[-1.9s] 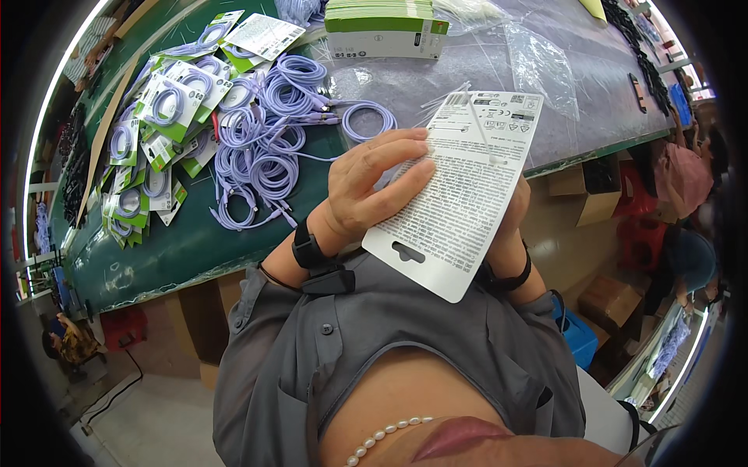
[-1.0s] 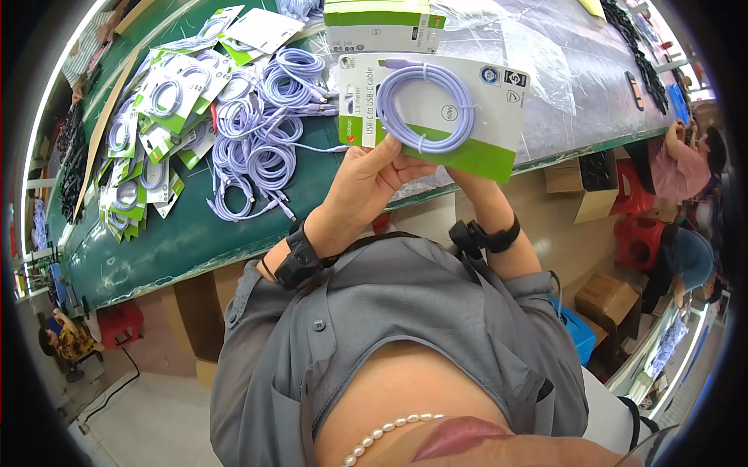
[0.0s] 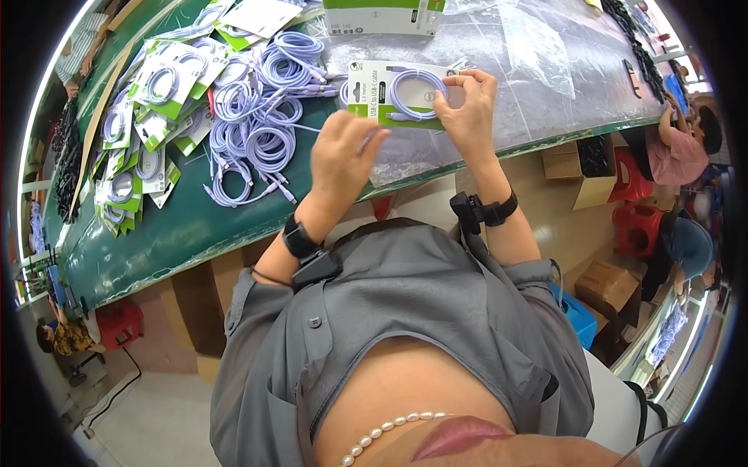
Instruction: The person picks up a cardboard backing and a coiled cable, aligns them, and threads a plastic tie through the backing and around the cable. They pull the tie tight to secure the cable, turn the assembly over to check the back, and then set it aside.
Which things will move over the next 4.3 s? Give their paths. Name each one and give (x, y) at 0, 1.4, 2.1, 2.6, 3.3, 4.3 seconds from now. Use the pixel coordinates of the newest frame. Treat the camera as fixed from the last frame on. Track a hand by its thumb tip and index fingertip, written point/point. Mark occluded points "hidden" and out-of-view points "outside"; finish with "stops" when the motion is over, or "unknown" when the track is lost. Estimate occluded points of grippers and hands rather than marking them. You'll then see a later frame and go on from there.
green and white backing card: (403, 95) (391, 115) (403, 85) (398, 105) (408, 109) (420, 120)
coiled lavender cable: (418, 93) (407, 113) (421, 86) (414, 108) (421, 111) (436, 120)
left hand: (387, 138)/(374, 126) (387, 166)/(380, 159) (380, 149)/(379, 132) (370, 106)/(410, 98) (389, 114)/(409, 105) (366, 98)/(401, 97)
right hand: (440, 94)/(450, 82) (415, 106)/(427, 96) (440, 82)/(453, 75) (427, 145)/(422, 124) (432, 141)/(424, 130) (449, 152)/(443, 139)

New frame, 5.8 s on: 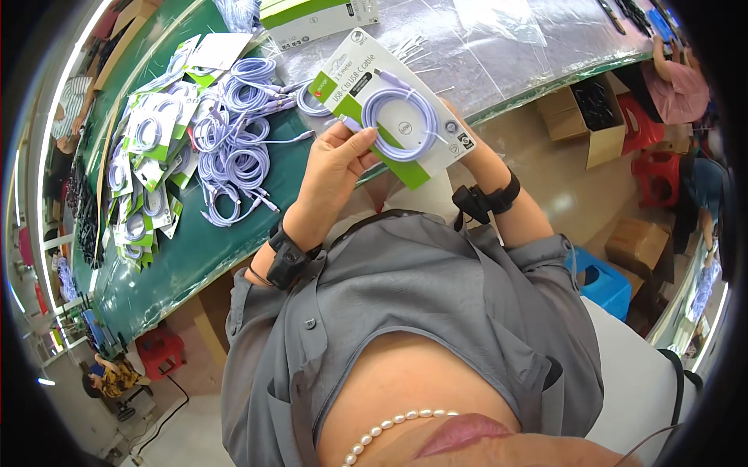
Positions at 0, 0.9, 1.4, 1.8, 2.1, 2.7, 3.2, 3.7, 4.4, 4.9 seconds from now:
green and white backing card: (392, 109) (360, 70) (336, 61) (369, 57) (355, 61) (373, 63) (365, 55) (342, 86) (350, 118) (346, 78)
coiled lavender cable: (399, 123) (380, 94) (356, 77) (381, 77) (366, 70) (370, 65) hidden hidden (350, 99) (354, 88)
white plastic zip tie: hidden hidden (375, 56) (404, 60) (382, 52) hidden hidden hidden hidden (368, 59)
white plastic zip tie: hidden hidden hidden hidden (430, 85) (430, 96) (415, 99) (373, 123) (334, 147) (349, 127)
left hand: (364, 129)/(374, 118) (358, 104)/(351, 85) (365, 100)/(360, 87) (381, 101)/(376, 86) (374, 91)/(368, 79) (356, 83)/(360, 67) (354, 80)/(366, 84) (336, 120)/(352, 115) (321, 130)/(353, 122) (354, 113)/(355, 88)
right hand: (396, 111)/(381, 89) (401, 87)/(395, 86) (390, 88)/(407, 78) (418, 92)/(430, 97) (453, 82)/(462, 91) (436, 98)/(441, 92) (446, 102)/(450, 97) (410, 130)/(413, 131) (370, 138)/(370, 140) (418, 115)/(410, 100)

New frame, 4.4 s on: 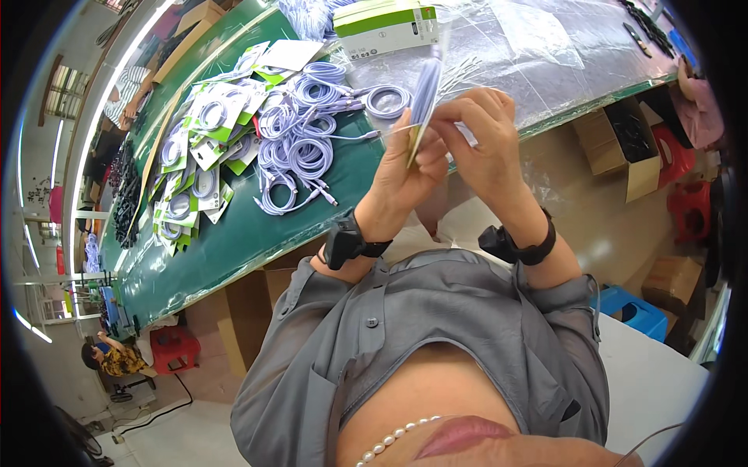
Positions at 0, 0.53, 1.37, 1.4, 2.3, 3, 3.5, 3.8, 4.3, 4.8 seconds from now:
green and white backing card: (425, 103) (414, 72) (495, 103) (497, 107) (523, 166) (533, 174) (489, 78) (451, 61) (463, 85) (457, 83)
coiled lavender cable: (425, 89) (426, 85) hidden hidden hidden hidden (480, 104) (464, 91) (469, 115) (464, 109)
white plastic zip tie: hidden (439, 60) hidden hidden (518, 92) (526, 95) (505, 84) (492, 77) hidden hidden
white plastic zip tie: (409, 127) (423, 112) (444, 90) (444, 93) (452, 121) (462, 121) (443, 106) (434, 99) hidden hidden
left hand: (397, 114)/(427, 109) (426, 105)/(426, 87) (445, 119)/(449, 102) (444, 119)/(450, 102) (465, 148)/(465, 125) (468, 148)/(473, 129) (452, 130)/(446, 104) (459, 119)/(441, 90) (458, 135)/(449, 120) (454, 132)/(443, 116)
right hand: (442, 121)/(444, 120) (481, 116)/(474, 100) (486, 110)/(466, 101) (487, 109)/(466, 100) (486, 123)/(467, 115) (488, 136)/(469, 127) (527, 133)/(516, 131) (493, 124)/(501, 120) (475, 141)/(475, 135) (482, 140)/(483, 135)

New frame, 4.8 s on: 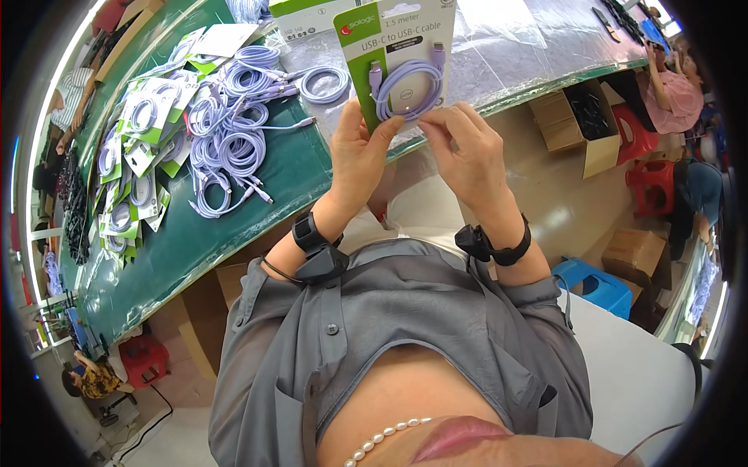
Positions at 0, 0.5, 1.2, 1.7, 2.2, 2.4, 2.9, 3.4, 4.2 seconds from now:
green and white backing card: (397, 64) (415, 73) (469, 207) (392, 86) (372, 79) (344, 75) (267, 48) (213, 36) (213, 36)
coiled lavender cable: (409, 91) (419, 102) (411, 109) (404, 115) (374, 97) (346, 96) hidden hidden hidden
coiled lavender cable: (324, 85) (324, 85) (324, 85) (324, 85) (324, 85) (320, 86) (312, 87) (336, 70) (366, 89)
white plastic zip tie: hidden hidden (474, 111) (442, 99) (400, 71) (370, 68) hidden hidden hidden
white plastic zip tie: hidden hidden (400, 131) (364, 115) (343, 99) (317, 100) hidden hidden hidden
left hand: (397, 117)/(384, 100) (408, 129)/(392, 108) (418, 177)/(420, 161) (392, 148)/(383, 106) (363, 123)/(366, 100) (336, 121)/(335, 97) (130, 113)/(151, 102) (291, 95)/(315, 86) (320, 94)/(351, 81)
right hand: (429, 125)/(431, 120) (426, 125)/(429, 121) (479, 118)/(479, 99) (432, 125)/(433, 116) (406, 130)/(395, 96) (388, 113)/(368, 91) (328, 96)/(326, 85) (379, 56)/(364, 71) (402, 117)/(393, 121)

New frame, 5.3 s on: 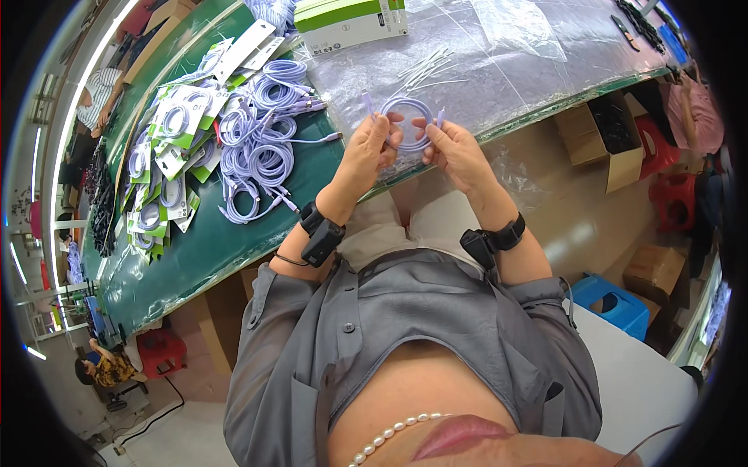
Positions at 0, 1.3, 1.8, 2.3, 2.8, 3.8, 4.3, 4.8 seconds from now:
coiled lavender cable: (406, 124) (465, 77) (443, 55) (386, 66) (389, 82) (398, 103) (353, 77) (317, 61)
green and white backing card: (353, 26) (355, 30) (349, 31) (393, 70) (396, 76) (409, 112) (368, 88) (337, 72)
left hand: (380, 116)/(401, 119) (307, 35)/(276, 28) (305, 28)/(289, 31) (348, 40)/(356, 36) (374, 84)/(387, 76) (397, 122)/(405, 106) (353, 96)/(349, 81) (322, 83)/(328, 67)
right hand: (429, 125)/(415, 125) (484, 80)/(476, 80) (464, 65)/(454, 65) (402, 110)/(395, 80) (412, 118)/(397, 95) (427, 131)/(425, 125) (459, 76)/(461, 60) (446, 90)/(448, 86)

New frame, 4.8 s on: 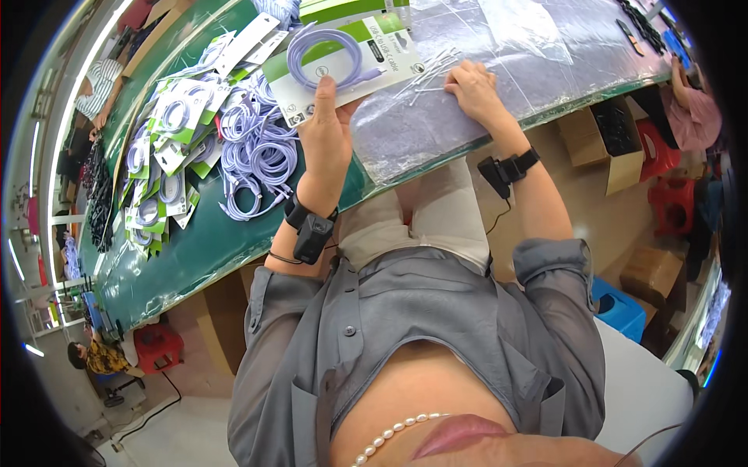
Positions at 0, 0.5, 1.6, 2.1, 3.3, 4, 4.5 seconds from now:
coiled lavender cable: (324, 58) (343, 58) (348, 52) hidden (386, 62) (426, 85) (444, 99)
green and white backing card: (341, 69) (374, 62) (363, 45) (341, 38) (438, 59) (437, 90) (437, 99)
white plastic zip tie: (432, 90) (425, 104) hidden (379, 97) (393, 103) (431, 144) hidden
left hand: (327, 80)/(333, 64) (340, 74)/(347, 59) (335, 76)/(348, 74) (327, 81)/(338, 77) (371, 87)/(403, 77) (418, 112)/(429, 101) (425, 128)/(424, 113)
right hand: (450, 89)/(452, 85) (447, 111)/(449, 109) (440, 112)/(444, 106) (419, 109)/(424, 104) (429, 106)/(430, 101) (458, 162)/(459, 147) (457, 157)/(447, 145)

